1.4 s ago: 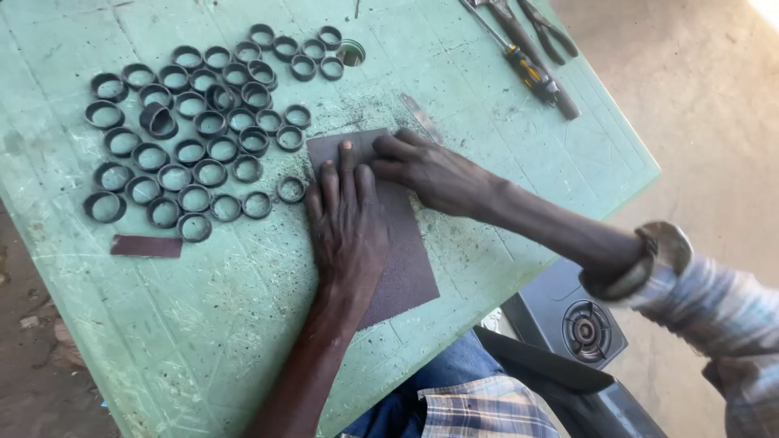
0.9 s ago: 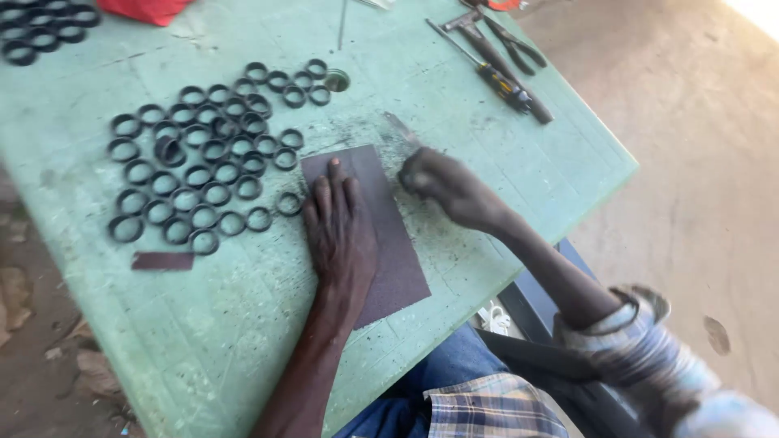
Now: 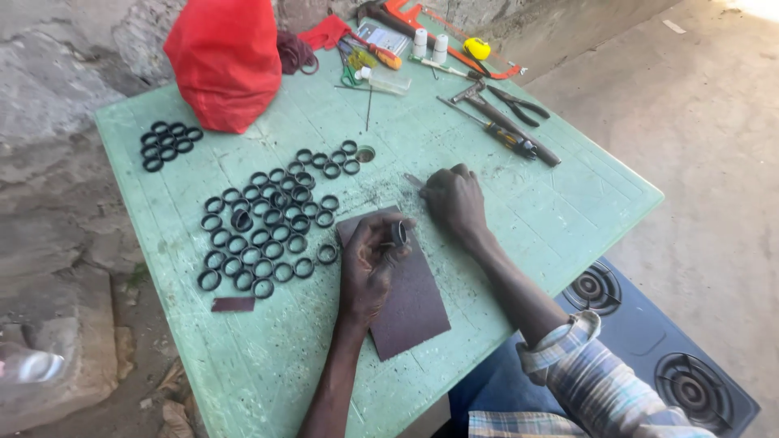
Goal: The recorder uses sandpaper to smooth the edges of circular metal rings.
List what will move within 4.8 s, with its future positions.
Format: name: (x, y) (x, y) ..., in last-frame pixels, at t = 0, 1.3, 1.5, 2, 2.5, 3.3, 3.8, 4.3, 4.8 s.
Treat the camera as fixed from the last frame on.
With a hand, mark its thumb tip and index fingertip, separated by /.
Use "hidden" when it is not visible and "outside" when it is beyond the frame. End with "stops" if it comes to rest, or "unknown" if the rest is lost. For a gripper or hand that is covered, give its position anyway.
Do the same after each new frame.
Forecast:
black ring: (398, 234) (371, 204) (372, 206) (372, 212) (366, 211) (363, 216) (360, 218) (364, 212) (357, 211)
thin metal blade: (415, 183) (380, 205) (380, 209) (377, 208) (372, 209) (371, 214) (366, 213) (372, 217) (369, 219)
left hand: (411, 247)/(402, 218) (379, 215)/(372, 190) (378, 216)/(372, 193) (368, 208)/(376, 206) (361, 208)/(366, 201) (366, 215)/(368, 201) (350, 211)/(365, 211) (368, 214)/(362, 200) (351, 208)/(361, 199)
right hand: (425, 191)/(431, 188) (384, 207)/(382, 209) (384, 208)/(385, 210) (386, 209)/(386, 204) (374, 208)/(379, 211) (377, 217)/(380, 217) (374, 215)/(376, 213) (373, 216)/(376, 220) (372, 215)/(377, 227)

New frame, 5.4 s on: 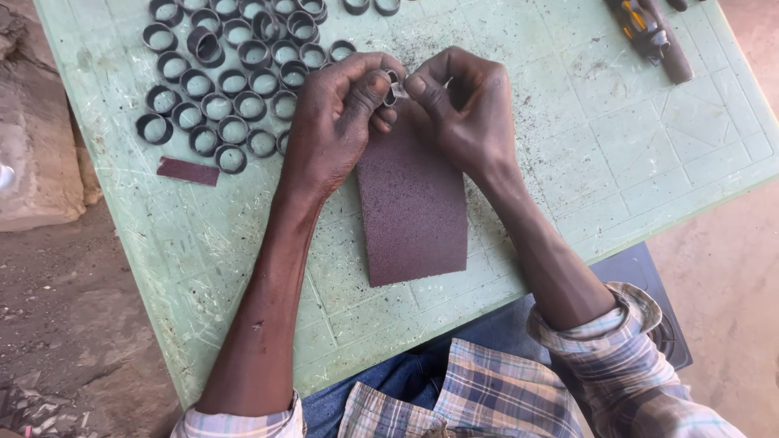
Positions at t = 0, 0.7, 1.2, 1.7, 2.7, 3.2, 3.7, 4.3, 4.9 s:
black ring: (388, 88) (395, 99) (381, 104) (380, 86) (380, 78) (384, 95) (389, 77) (389, 80) (382, 69)
thin metal blade: (400, 89) (402, 102) (392, 92) (394, 95) (397, 81) (395, 88) (414, 64) (407, 49) (411, 71)
left hand: (390, 76)/(405, 71) (400, 79)/(403, 72) (372, 76)/(383, 94) (379, 91)/(386, 70) (382, 93)/(387, 57) (376, 84)/(394, 81) (381, 79)/(397, 57) (392, 93)/(394, 56) (387, 83)/(388, 46)
right hand: (404, 87)/(418, 96) (401, 95)/(400, 109) (399, 84)/(410, 89) (393, 87)/(405, 98) (402, 84)/(415, 85) (403, 82)/(420, 85) (425, 60)/(430, 62) (419, 57)/(435, 50) (423, 69)/(423, 68)

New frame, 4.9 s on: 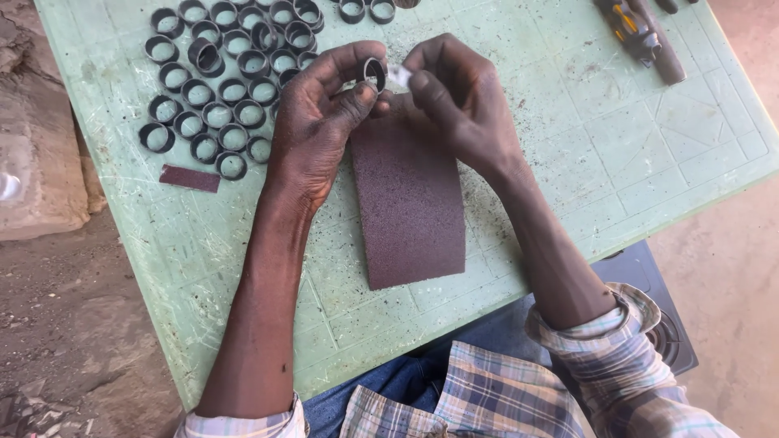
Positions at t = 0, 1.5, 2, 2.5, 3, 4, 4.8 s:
black ring: (374, 75) (397, 84) (397, 78) (392, 76) (386, 68) (370, 69) (386, 72)
thin metal blade: (402, 77) (407, 61) (411, 56) (429, 47) (439, 42) (394, 68) (417, 55)
left hand: (378, 89)/(379, 53) (403, 108)/(397, 64) (399, 102)/(396, 56) (397, 95)/(395, 52) (369, 65)/(397, 60) (366, 88)/(368, 43) (379, 89)/(391, 59)
right hand: (413, 74)/(414, 74) (419, 74)/(437, 73) (412, 78)/(429, 81) (431, 63)/(448, 67) (441, 41)/(456, 64) (398, 76)/(410, 76) (429, 50)/(437, 54)

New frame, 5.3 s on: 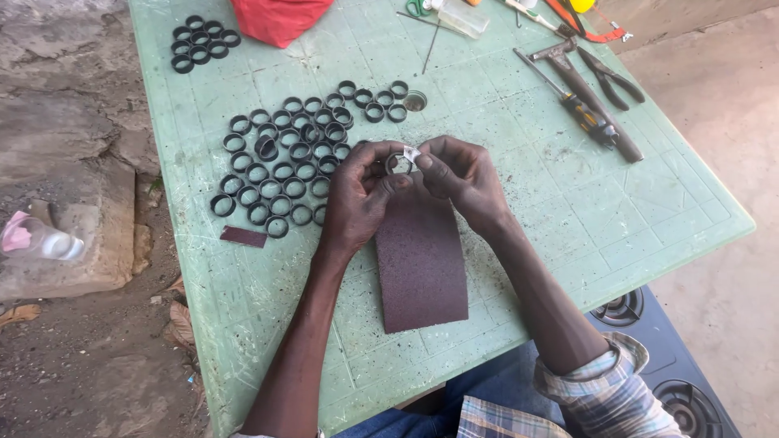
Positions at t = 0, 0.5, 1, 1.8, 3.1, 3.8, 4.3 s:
thin metal blade: (411, 155) (411, 175) (412, 177) (410, 168) (409, 176) (405, 181) (411, 186)
left hand: (413, 179)/(406, 150) (406, 181)/(395, 145) (415, 187)/(409, 153) (413, 184)/(404, 158) (411, 176)/(408, 159) (401, 174)/(404, 172) (414, 178)/(413, 166)
right hand: (420, 159)/(415, 165) (423, 173)/(418, 188) (417, 173)/(419, 194) (417, 169)/(415, 167) (416, 175)/(412, 186) (412, 180)/(413, 183) (416, 185)/(413, 197)

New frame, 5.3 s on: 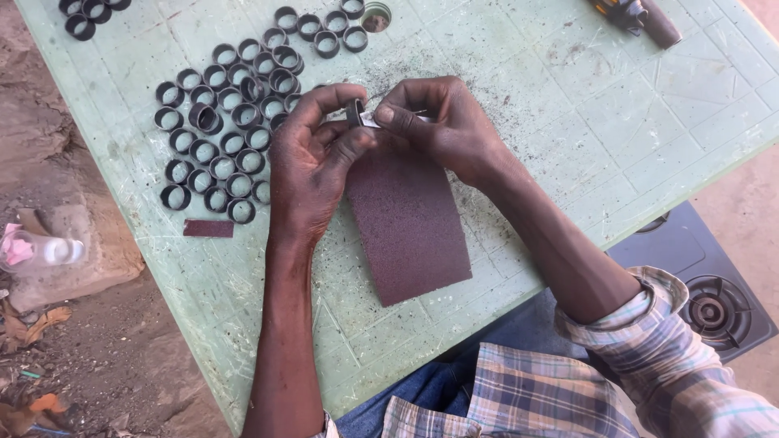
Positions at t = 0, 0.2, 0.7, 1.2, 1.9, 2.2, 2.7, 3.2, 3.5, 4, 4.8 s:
black ring: (355, 113) (354, 114) (356, 123) (357, 123) (359, 132) (365, 120) (353, 115) (356, 126) (351, 114) (358, 127) (355, 117)
left hand: (370, 123)/(364, 97) (374, 129)/(357, 86) (357, 120)/(366, 110) (353, 118)/(362, 106) (342, 110)/(369, 121) (370, 138)/(364, 88) (364, 131)/(358, 99) (358, 122)/(364, 114) (357, 119)/(356, 98) (345, 110)/(374, 125) (369, 131)/(359, 101)

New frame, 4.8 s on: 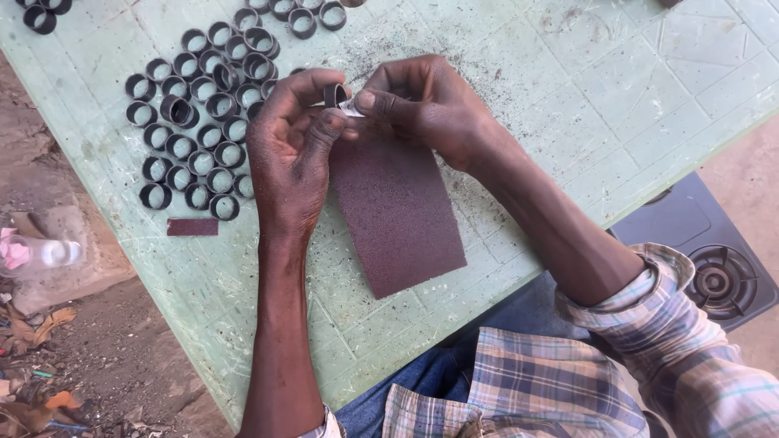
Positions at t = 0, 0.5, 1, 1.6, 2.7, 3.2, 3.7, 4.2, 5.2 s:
black ring: (335, 96) (343, 110) (339, 106) (330, 100) (343, 99) (357, 98) (382, 134) (426, 138) (405, 155)
thin metal blade: (351, 107) (349, 100) (355, 106) (364, 71) hidden (470, 42) (450, 50) (425, 60) (425, 60)
left hand: (350, 112)/(339, 78) (332, 100)/(354, 105) (334, 96)/(345, 88) (310, 93)/(331, 79) (340, 113)/(330, 80) (372, 126)/(353, 70) (390, 146)/(373, 63) (357, 139)/(361, 120) (404, 214)/(350, 128)
right hand: (359, 106)/(371, 123) (359, 96)/(364, 96) (358, 102)/(367, 107) (373, 74)/(385, 83) (354, 95)/(356, 92) (445, 47)/(457, 50) (408, 152)/(398, 134) (440, 156)/(436, 147) (411, 171)/(400, 145)

